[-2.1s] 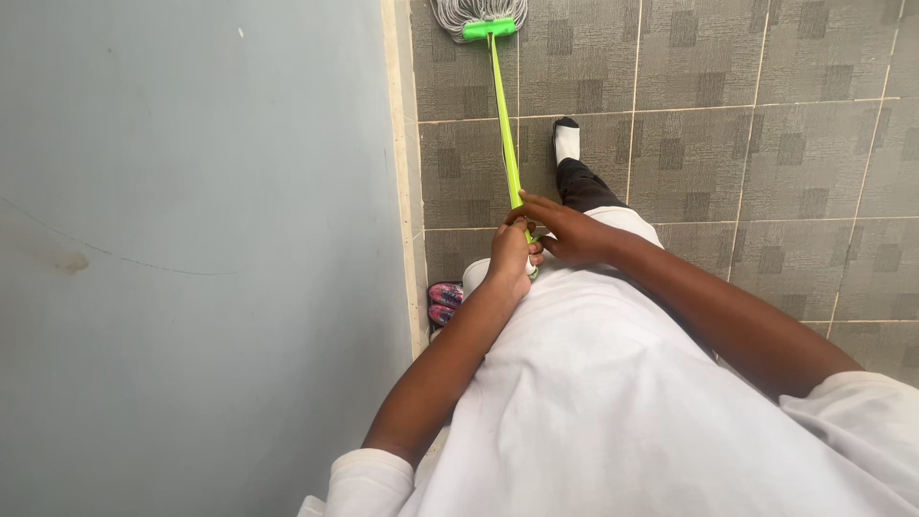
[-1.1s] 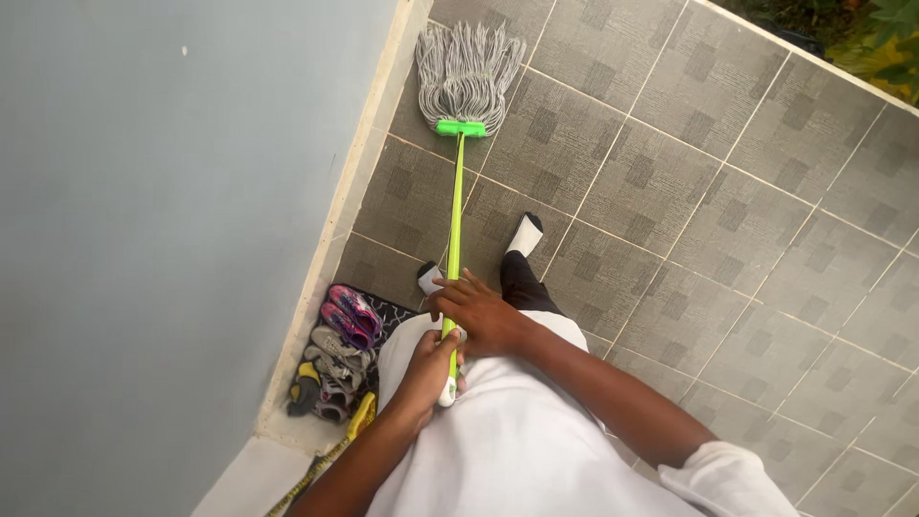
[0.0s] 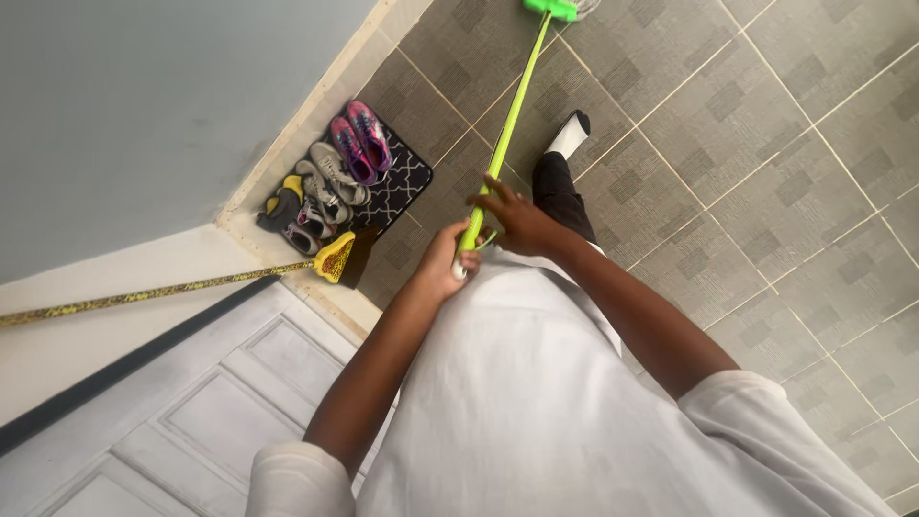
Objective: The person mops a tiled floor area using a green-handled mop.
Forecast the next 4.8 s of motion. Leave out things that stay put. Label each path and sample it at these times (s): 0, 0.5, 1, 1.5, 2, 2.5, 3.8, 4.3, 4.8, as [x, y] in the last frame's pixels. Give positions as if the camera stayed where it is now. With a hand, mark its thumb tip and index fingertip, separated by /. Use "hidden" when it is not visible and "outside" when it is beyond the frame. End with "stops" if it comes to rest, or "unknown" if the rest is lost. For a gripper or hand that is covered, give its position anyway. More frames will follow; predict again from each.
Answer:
green-handled string mop: [520, 93] [502, 119] [565, 159] [592, 120] [567, 196] [548, 97] [493, 30] outside outside
left hand: [469, 220]/[475, 230] [482, 217]/[483, 228] [538, 270]/[544, 276] [579, 233]/[579, 241] [499, 280]/[509, 286] [561, 237]/[550, 198] [480, 129]/[485, 141] [442, 170]/[433, 166] [504, 53]/[504, 71]
right hand: [489, 240]/[469, 202] [496, 241]/[491, 193] [540, 343]/[552, 286] [563, 259]/[584, 233] [592, 359]/[610, 325] [552, 182]/[565, 167] [507, 165]/[504, 65] [451, 149]/[439, 139] [501, 37]/[511, 16]

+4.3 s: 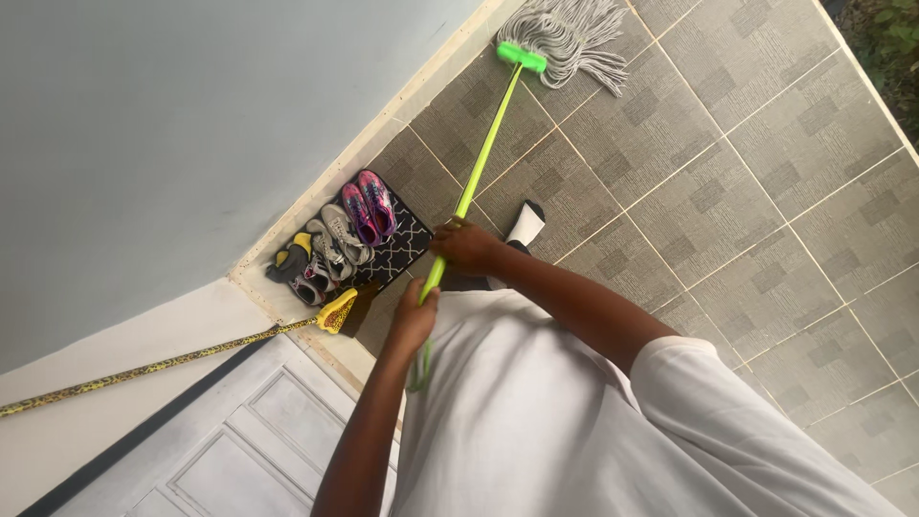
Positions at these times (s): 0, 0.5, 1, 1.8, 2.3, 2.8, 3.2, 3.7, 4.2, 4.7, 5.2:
green-handled string mop: [488, 144] [567, 88] [397, 177] [448, 174] [543, 117] [473, 114] [334, 223] [352, 251] [393, 355] [460, 343] [439, 419]
left hand: [437, 292]/[430, 282] [499, 202]/[498, 209] [323, 309]/[319, 292] [370, 284]/[374, 286] [497, 228]/[487, 221] [379, 252]/[385, 259] [278, 342]/[272, 354] [320, 351]/[314, 349] [369, 477]/[369, 439] [457, 458]/[452, 438] [442, 504]/[442, 489]
right hand: [448, 263]/[438, 252] [498, 180]/[509, 160] [352, 277]/[351, 262] [382, 298]/[385, 243] [500, 221]/[499, 182] [425, 218]/[426, 189] [320, 312]/[322, 285] [347, 307]/[345, 275] [350, 433]/[366, 411] [442, 425]/[447, 411] [415, 484]/[419, 468]

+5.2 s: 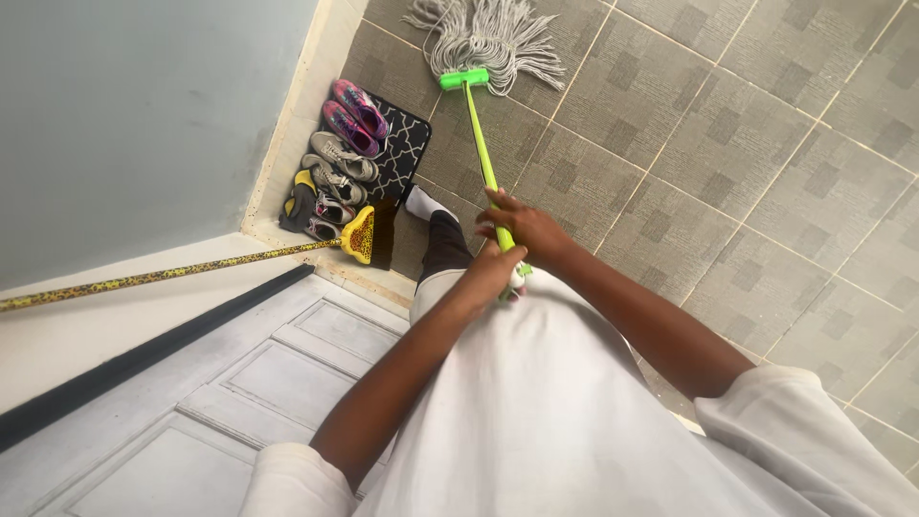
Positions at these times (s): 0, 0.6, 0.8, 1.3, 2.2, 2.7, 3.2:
green-handled string mop: [480, 141] [493, 135] [483, 128] [488, 111] [409, 152] [373, 64] [287, 93]
left hand: [522, 246]/[518, 247] [507, 254]/[508, 265] [486, 240]/[489, 248] [518, 243]/[519, 255] [443, 259]/[453, 269] [409, 165]/[420, 175] [305, 192]/[313, 202]
right hand: [482, 236]/[481, 223] [484, 255]/[481, 229] [458, 235]/[458, 207] [486, 240]/[493, 212] [413, 264]/[417, 220] [374, 164]/[384, 129] [290, 191]/[288, 153]

